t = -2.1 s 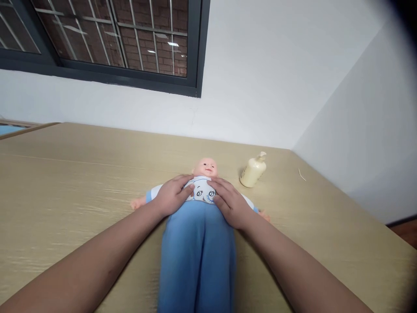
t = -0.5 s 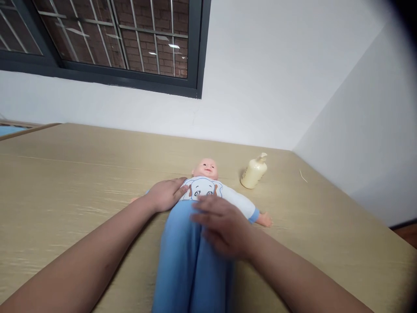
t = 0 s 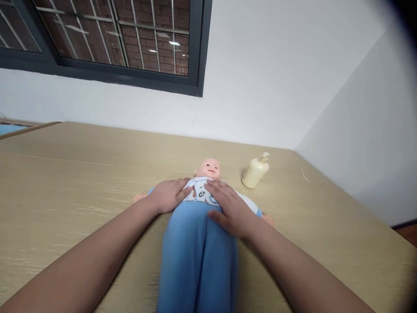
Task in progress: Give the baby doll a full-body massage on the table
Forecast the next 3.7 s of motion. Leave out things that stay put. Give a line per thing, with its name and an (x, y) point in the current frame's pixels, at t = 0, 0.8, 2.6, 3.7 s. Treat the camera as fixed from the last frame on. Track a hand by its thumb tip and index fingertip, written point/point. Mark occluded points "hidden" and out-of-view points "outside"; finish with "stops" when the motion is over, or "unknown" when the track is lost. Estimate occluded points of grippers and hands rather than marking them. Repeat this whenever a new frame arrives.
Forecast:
baby doll in white top and blue pants: (203, 213) (202, 212) (202, 209) (199, 202)
left hand: (193, 187)/(194, 184) (175, 198)/(176, 188) (158, 182)/(155, 181) (149, 183)/(147, 185)
right hand: (206, 214)/(204, 187) (233, 208)/(233, 196) (261, 192)/(258, 191) (256, 197)/(261, 200)

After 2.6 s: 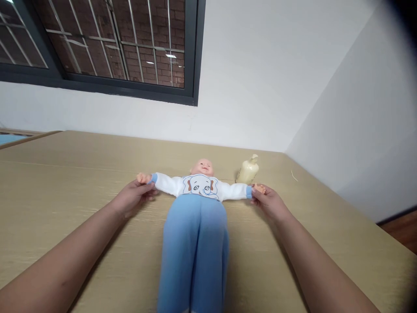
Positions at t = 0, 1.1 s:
left hand: (158, 184)/(155, 183) (149, 185)/(147, 187)
right hand: (251, 190)/(250, 190) (248, 195)/(253, 198)

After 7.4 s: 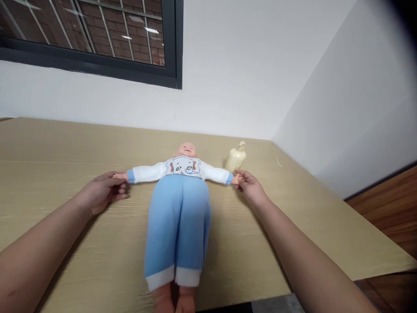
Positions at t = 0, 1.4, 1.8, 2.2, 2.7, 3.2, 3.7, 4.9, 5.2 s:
baby doll in white top and blue pants: (182, 190) (183, 191) (183, 196) (186, 199) (186, 204) (188, 208) (187, 205) (187, 206) (187, 208)
left hand: (130, 179)/(127, 179) (134, 182)/(133, 179) (127, 171)/(134, 173) (143, 186)/(147, 172) (162, 191)/(165, 175) (159, 206)/(178, 182) (153, 182)/(151, 177) (159, 189)/(167, 175) (161, 198)/(173, 178)

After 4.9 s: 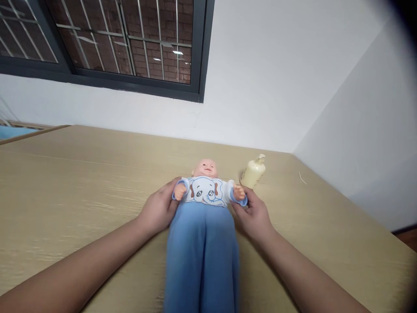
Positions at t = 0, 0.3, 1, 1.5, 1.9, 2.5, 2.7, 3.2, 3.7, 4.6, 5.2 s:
left hand: (179, 195)/(187, 182) (181, 203)/(192, 185) (178, 191)/(180, 181) (166, 185)/(169, 180) unknown
right hand: (233, 201)/(234, 187) (233, 210)/(223, 191) (242, 195)/(243, 186) (246, 199)/(243, 192) (240, 198)/(240, 191) (232, 213)/(219, 195) (232, 211)/(223, 194) (245, 194)/(243, 188) unknown

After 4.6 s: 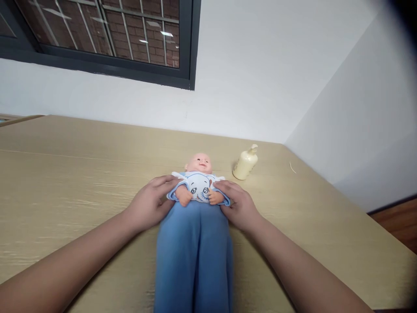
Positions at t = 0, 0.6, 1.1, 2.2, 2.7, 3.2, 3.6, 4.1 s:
baby doll in white top and blue pants: (196, 212) (195, 204) (197, 202) (197, 214) (196, 207) (198, 205) (197, 210) (197, 211)
left hand: (175, 197)/(186, 182) (160, 176)/(161, 172) (163, 177)/(163, 172) (175, 194)/(180, 183) (163, 184)/(158, 185) (165, 181)/(161, 182) (172, 196)/(173, 192) (170, 197)/(174, 196)
right hand: (225, 202)/(212, 184) (236, 183)/(235, 176) (237, 180)/(237, 174) (225, 194)/(223, 177) (236, 186)/(233, 180) (234, 185)/(233, 177) (225, 200)/(217, 182) (225, 202)/(211, 184)

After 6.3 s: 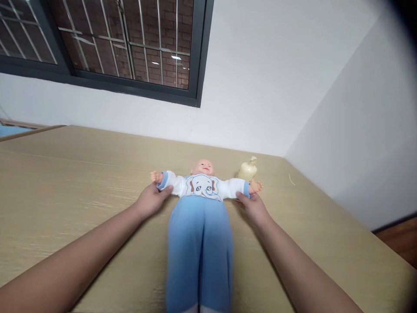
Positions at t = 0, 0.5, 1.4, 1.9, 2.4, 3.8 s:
baby doll in white top and blue pants: (201, 209) (201, 204) (202, 203) (204, 204) (209, 206) (207, 212)
left hand: (174, 186)/(172, 187) (160, 180)/(158, 176) (186, 261)/(210, 256) (199, 253)/(211, 255) (195, 246)/(208, 224) (200, 276)/(214, 265)

